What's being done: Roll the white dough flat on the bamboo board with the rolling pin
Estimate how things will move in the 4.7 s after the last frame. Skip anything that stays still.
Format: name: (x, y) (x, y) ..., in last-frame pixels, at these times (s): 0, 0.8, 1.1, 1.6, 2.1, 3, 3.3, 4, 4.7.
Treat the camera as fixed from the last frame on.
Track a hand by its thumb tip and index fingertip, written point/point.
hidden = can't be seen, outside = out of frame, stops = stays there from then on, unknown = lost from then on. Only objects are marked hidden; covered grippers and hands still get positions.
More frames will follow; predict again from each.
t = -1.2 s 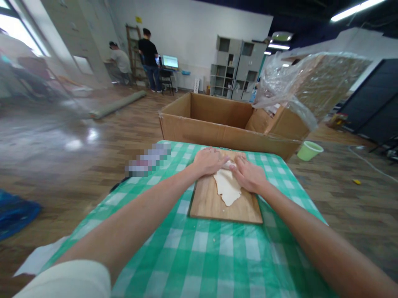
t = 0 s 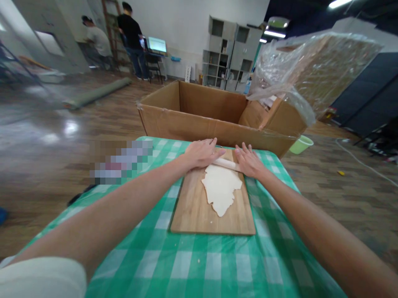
wooden rolling pin: (226, 164) (220, 165) (212, 175) (214, 163) (213, 155) (210, 172) (209, 179) (203, 178) (240, 146)
white dough sheet: (221, 188) (218, 187) (217, 183) (222, 188) (222, 188) (218, 182) (216, 180) (219, 179) (229, 184)
left hand: (225, 151)/(216, 139) (219, 157)/(210, 147) (207, 183)/(203, 165) (212, 159)/(207, 150) (212, 147)/(207, 140) (211, 191)/(206, 166) (212, 210)/(207, 177) (221, 226)/(224, 211) (211, 205)/(223, 205)
right hand: (235, 152)/(237, 147) (226, 164)/(228, 154) (222, 182)/(229, 166) (218, 154)/(224, 154) (214, 147)/(219, 147) (219, 185)/(224, 165) (221, 200)/(224, 175) (224, 184)/(225, 182) (242, 165)/(246, 168)

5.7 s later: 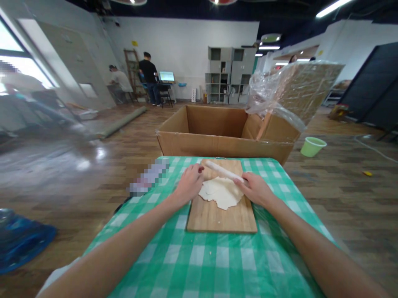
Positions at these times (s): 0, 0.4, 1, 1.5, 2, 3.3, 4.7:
wooden rolling pin: (226, 173) (222, 188) (221, 178) (222, 183) (222, 178) (222, 178) (224, 174)
left hand: (202, 173)/(204, 172) (219, 175)/(215, 173) (216, 160)/(213, 158) (219, 175)/(215, 171) (220, 166)/(215, 157) unknown
right hand: (235, 180)/(242, 186) (231, 177)/(235, 183) (228, 169)/(233, 169) (227, 178)/(229, 169) (224, 168)/(228, 163) (226, 175)/(229, 172) (227, 167)/(224, 162)

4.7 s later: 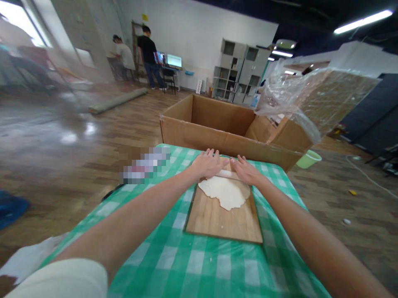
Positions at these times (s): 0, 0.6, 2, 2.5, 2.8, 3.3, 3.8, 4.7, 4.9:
wooden rolling pin: (227, 174) (227, 192) (229, 214) (226, 192) (224, 186) (233, 205) (233, 206) (238, 211) (233, 203)
left hand: (225, 166)/(224, 157) (230, 202)/(219, 176) (215, 259)/(216, 215) (225, 206)/(217, 180) (227, 195)/(217, 175) (235, 253)/(228, 202) (236, 245)/(226, 203) (243, 271)/(234, 215) (237, 246)/(227, 203)
right hand: (232, 167)/(228, 161) (230, 203)/(237, 180) (230, 274)/(238, 221) (238, 194)/(231, 180) (232, 178)/(227, 171) (244, 212)/(239, 189) (244, 212)/(238, 188) (251, 222)/(245, 194) (246, 202)/(235, 185)

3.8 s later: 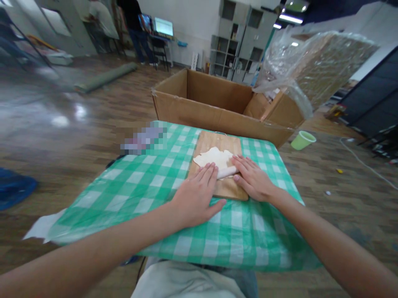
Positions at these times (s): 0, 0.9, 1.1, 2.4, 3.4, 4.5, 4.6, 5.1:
wooden rolling pin: (224, 173) (228, 177) (224, 171) (226, 182) (224, 174) (244, 179) (256, 169) (263, 130)
white dough sheet: (216, 161) (217, 162) (216, 161) (219, 161) (226, 166) (222, 164) (220, 164) (218, 159)
left hand: (225, 201)/(218, 170) (229, 218)/(224, 180) (226, 203)/(218, 171) (220, 205)/(220, 173) (215, 186)/(223, 158) (218, 166)/(211, 158) (218, 161)/(213, 155) (216, 177)/(219, 171)
right hand: (233, 178)/(230, 160) (238, 185)/(235, 164) (235, 170)/(227, 157) (239, 214)/(244, 184) (228, 204)/(234, 173) (262, 192)/(258, 186) (264, 186)/(264, 183) (259, 148)/(262, 152)

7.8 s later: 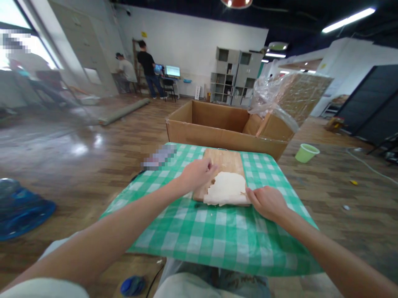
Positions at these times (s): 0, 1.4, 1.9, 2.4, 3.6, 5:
wooden rolling pin: (230, 199) (232, 197) (233, 189) (231, 192) (233, 186) (233, 181)
white dough sheet: (226, 189) (232, 187) (230, 186) (231, 186) (234, 187) (231, 188)
left hand: (217, 169)/(211, 175) (219, 187)/(215, 190) (219, 175)/(214, 180) (221, 178)/(222, 170) (225, 177)/(226, 165) (225, 172)/(224, 165)
right hand: (248, 190)/(257, 204) (244, 193)/(248, 197) (246, 187)/(249, 193) (243, 186)/(250, 196) (248, 184)/(252, 191) (249, 180)/(252, 185)

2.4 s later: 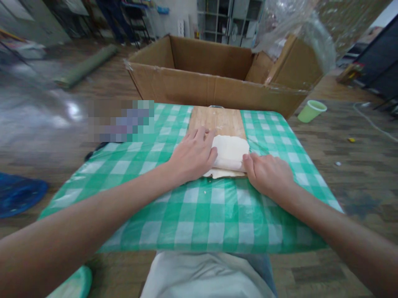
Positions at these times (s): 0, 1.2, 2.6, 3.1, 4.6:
wooden rolling pin: (229, 164) (231, 157) (231, 149) (233, 154) (219, 163)
left hand: (215, 148)/(216, 136) (220, 147)/(221, 130) (221, 139)/(219, 129) (223, 141)/(222, 126) (206, 151)/(204, 138)
right hand: (244, 157)/(253, 166) (251, 153)/(254, 160) (252, 147)/(254, 152) (252, 157)/(257, 163) (231, 162)/(238, 165)

